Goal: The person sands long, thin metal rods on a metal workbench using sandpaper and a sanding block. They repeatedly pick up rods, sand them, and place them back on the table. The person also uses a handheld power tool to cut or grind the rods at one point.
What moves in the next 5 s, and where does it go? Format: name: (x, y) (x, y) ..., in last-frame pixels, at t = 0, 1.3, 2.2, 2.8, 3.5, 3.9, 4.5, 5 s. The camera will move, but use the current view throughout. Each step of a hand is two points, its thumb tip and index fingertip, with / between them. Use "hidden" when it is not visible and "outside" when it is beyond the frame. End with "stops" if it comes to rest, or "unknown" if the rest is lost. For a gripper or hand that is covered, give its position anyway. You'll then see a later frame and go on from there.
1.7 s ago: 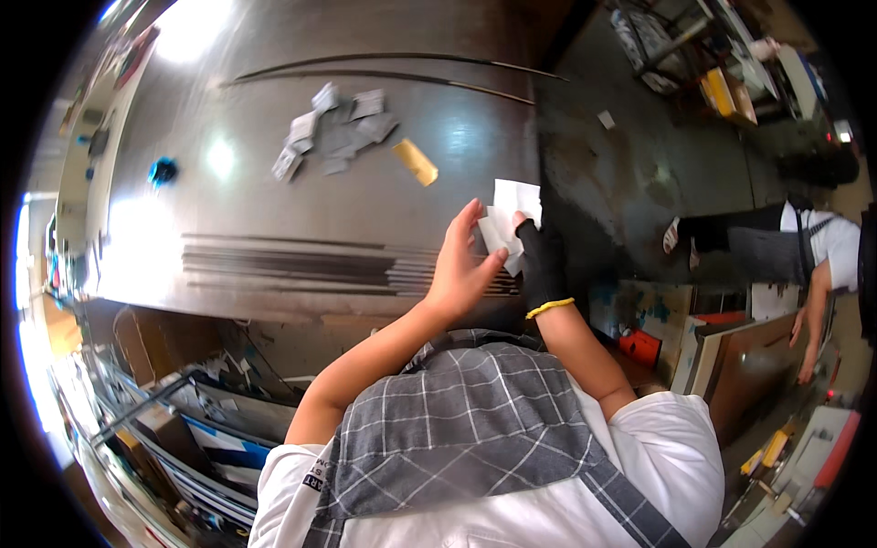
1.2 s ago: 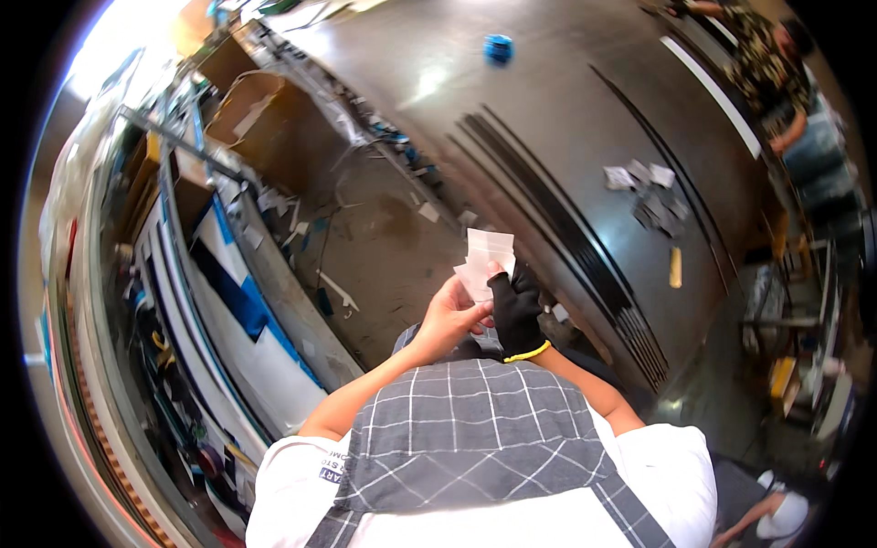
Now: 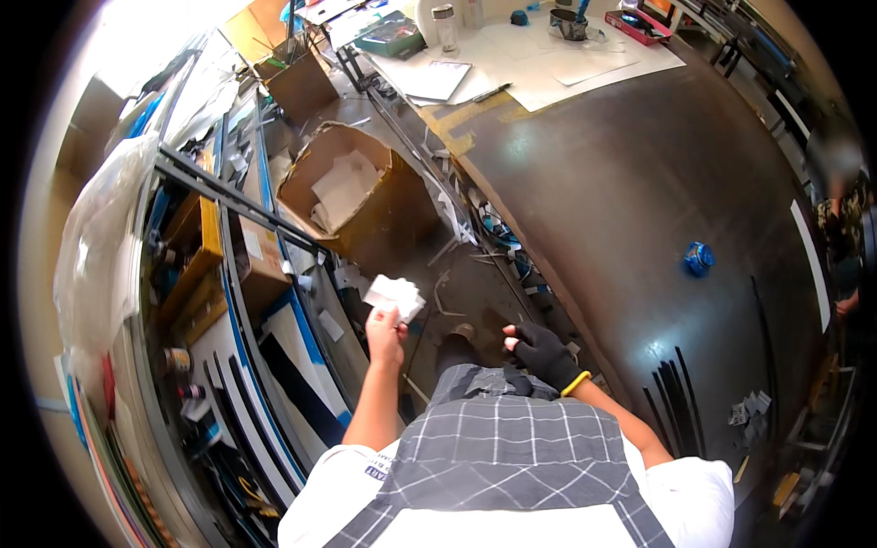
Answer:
yellow-handled power tool: hidden hidden hidden hidden (616, 520) (640, 508) (646, 496) (646, 501)
left hand: (392, 305)/(392, 309) (598, 431)/(611, 445) (604, 415)/(611, 405) (597, 427)/(611, 439) (633, 433)/(654, 414) stops
right hand: (510, 344)/(509, 335) (496, 407)/(489, 407) (616, 359)/(616, 359) (525, 428)/(524, 431) (601, 520)/(604, 525) (624, 512)/(629, 513) (630, 505)/(639, 504) (633, 507)/(638, 507)

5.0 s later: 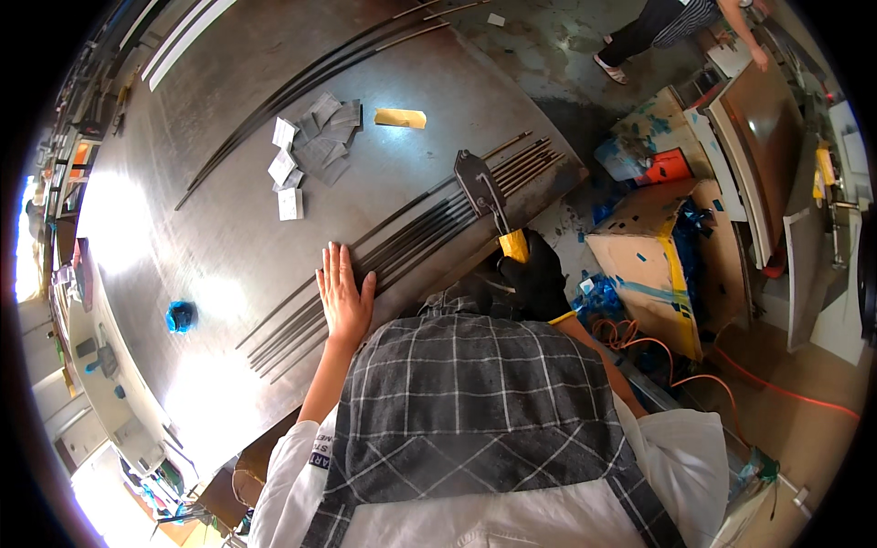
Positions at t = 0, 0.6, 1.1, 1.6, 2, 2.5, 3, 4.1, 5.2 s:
yellow-handled power tool: (503, 225) (471, 228) (483, 223) (497, 222) (534, 227) (537, 234) (519, 236) (546, 226) (529, 235)
long thin metal rod: (388, 237) (388, 237) (388, 237) (388, 237) (392, 236) (397, 234) (402, 233) hidden (386, 200)
left hand: (370, 276)/(342, 246) (366, 268)/(339, 240) (367, 269)/(339, 240) (367, 266)/(338, 238) (441, 138)/(416, 113) (422, 177)/(388, 146) (410, 204)/(371, 171) (445, 168)/(417, 136) (415, 219)/(410, 215)
right hand: (504, 261)/(515, 235) (482, 261)/(492, 233) (494, 254)/(504, 228) (502, 256)/(518, 227) (524, 263)/(538, 245) (529, 269)/(544, 253) (517, 273)/(531, 251) (537, 264)/(550, 248) (524, 272)/(540, 251)

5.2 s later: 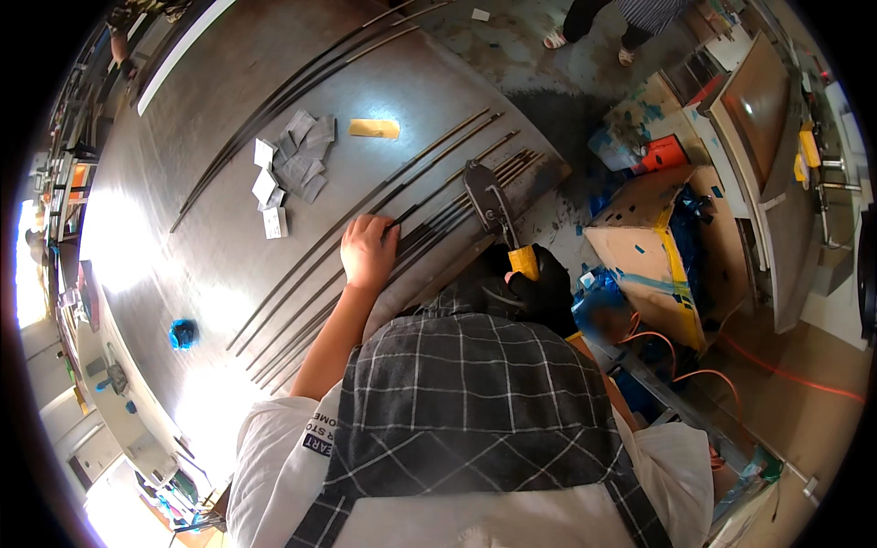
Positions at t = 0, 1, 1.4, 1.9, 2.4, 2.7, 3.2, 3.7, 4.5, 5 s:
yellow-handled power tool: (511, 238) (476, 248) (493, 243) (537, 233) (519, 239) (510, 246) (502, 251) (481, 256) (532, 233) (526, 236)
long thin metal rod: (380, 234) (376, 237) (378, 234) (381, 235) (364, 228) (360, 222) stops
long thin metal rod: hidden hidden hidden hidden hidden (387, 251) (380, 244) (382, 246) (383, 246) (369, 229)
left hand: (396, 229)/(391, 225) (393, 231)/(389, 229) (394, 231)/(388, 228) (452, 153)/(434, 126) (409, 209)/(396, 194) (405, 238)/(396, 238) (398, 228)/(391, 230) (401, 230)/(393, 234) (453, 161)/(435, 136) (412, 145)/(387, 120)
right hand: (508, 276)/(524, 253) (488, 286)/(503, 262) (498, 276)/(515, 253) (526, 271)/(540, 256) (513, 278)/(530, 253) (509, 282)/(523, 259) (501, 287)/(516, 263) (488, 293)/(503, 257) (523, 271)/(534, 260) (519, 274)/(533, 253)

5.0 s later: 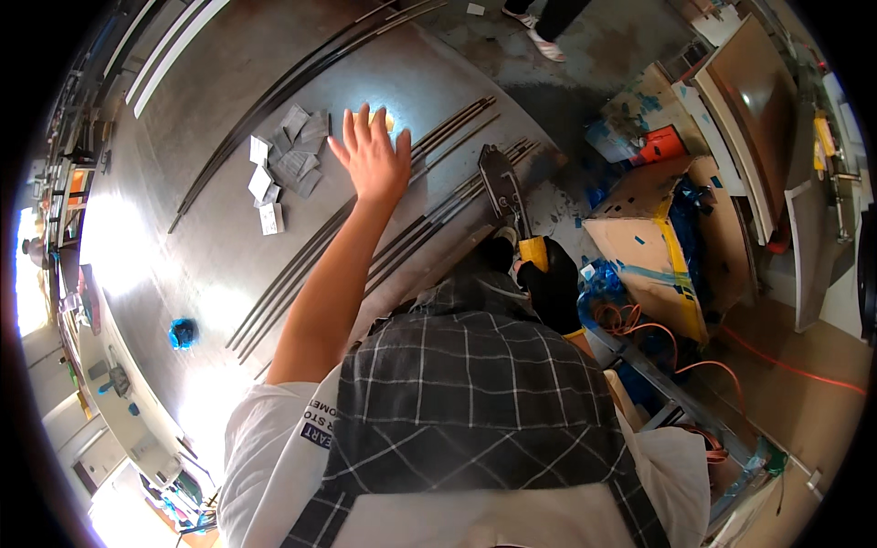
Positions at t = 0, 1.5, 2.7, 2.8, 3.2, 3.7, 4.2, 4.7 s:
yellow-handled power tool: (523, 227) (477, 247) (534, 240) (534, 243) (530, 238) (514, 244) (488, 255) (496, 253)
long thin metal rod: (388, 245) (382, 243) (384, 246) (383, 244) (363, 220) stops
left hand: (407, 137)/(382, 114) (399, 228)/(391, 232) (459, 150)/(439, 123) (458, 150)/(440, 123) (419, 178)/(401, 151) (407, 231)/(382, 197) stops
right hand: (516, 265)/(531, 244) (486, 286)/(501, 257) (526, 273)/(542, 257) (526, 276)/(542, 261) (525, 274)/(541, 253) (512, 282)/(527, 254) (498, 289)/(512, 264) (505, 285)/(521, 258)

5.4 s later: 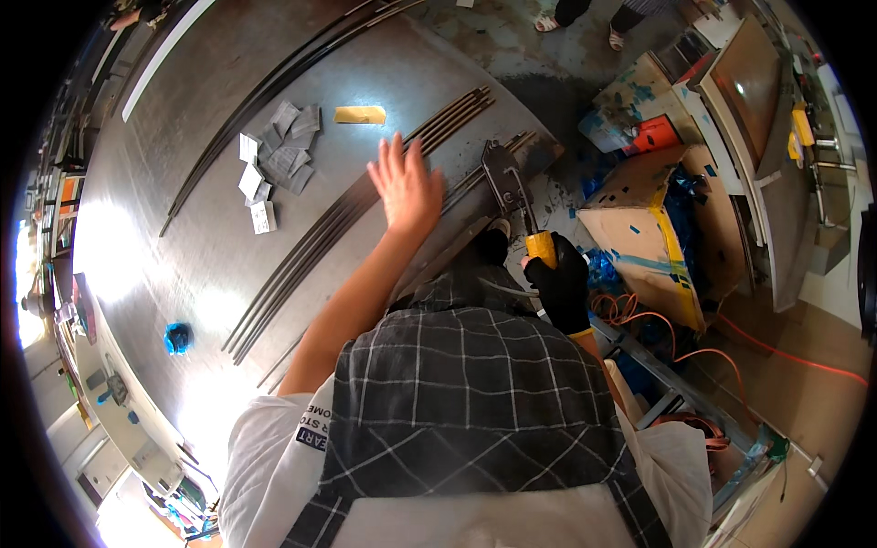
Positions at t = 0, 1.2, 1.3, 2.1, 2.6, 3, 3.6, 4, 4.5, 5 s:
yellow-handled power tool: (532, 223) (523, 236) (518, 237) (516, 240) (512, 242) (513, 243) (497, 243) (490, 246) (499, 242) (551, 254)
long thin metal rod: hidden (395, 241) (392, 241) (401, 248) (399, 246) (395, 242) (396, 241) (395, 242) (395, 242) (379, 228)
left hand: (440, 172)/(418, 139) (406, 238)/(401, 234) (402, 235)/(398, 232) (412, 244)/(407, 240) (410, 239)/(404, 238) (405, 235)/(400, 236) (407, 235)/(400, 236) (405, 235)/(400, 237) (406, 234)/(399, 236) (466, 189)/(454, 156)
right hand: (529, 260)/(540, 252) (519, 272)/(533, 254) (515, 272)/(530, 253) (513, 276)/(529, 257) (512, 276)/(527, 259) (512, 277)/(527, 259) (500, 281)/(513, 260) (500, 283)/(514, 261) (507, 275)/(521, 253) (539, 283)/(542, 279)

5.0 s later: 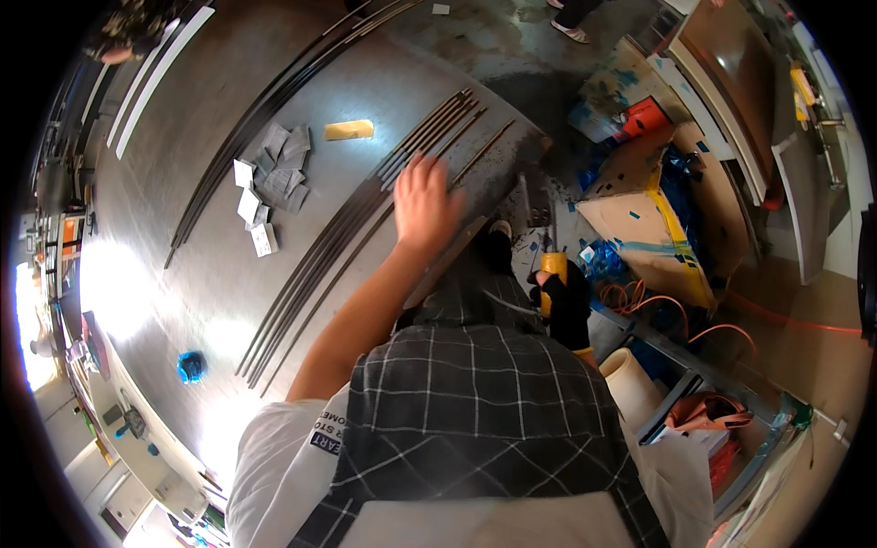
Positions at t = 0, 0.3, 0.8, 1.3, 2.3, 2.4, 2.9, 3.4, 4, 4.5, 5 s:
yellow-handled power tool: (548, 244) (568, 285) (534, 303) (411, 261) hidden hidden hidden hidden hidden hidden hidden
yellow-backed dark sandpaper strip: (348, 130) (348, 130) (348, 130) (348, 130) (348, 130) (348, 130) (348, 132) (353, 133) (318, 220) (323, 279) (353, 296)
left hand: (456, 191)/(439, 160) (485, 170)/(456, 127) (425, 277)/(445, 242) (416, 287)/(424, 246) (427, 287)/(437, 249) (430, 286)/(438, 248) (368, 158)/(370, 136) (345, 137)/(348, 118) (318, 232)/(305, 232) (329, 293)/(319, 295) (359, 308)/(348, 309)
right hand: (540, 275)/(543, 270) (558, 310)/(557, 304) (526, 313)/(524, 313) (410, 278)/(415, 274) (439, 309)/(440, 303) (468, 255)/(467, 250) (481, 150)/(490, 153) (487, 155)/(497, 160) (484, 173)/(495, 171) (485, 176)/(494, 169) (432, 224)/(425, 206)

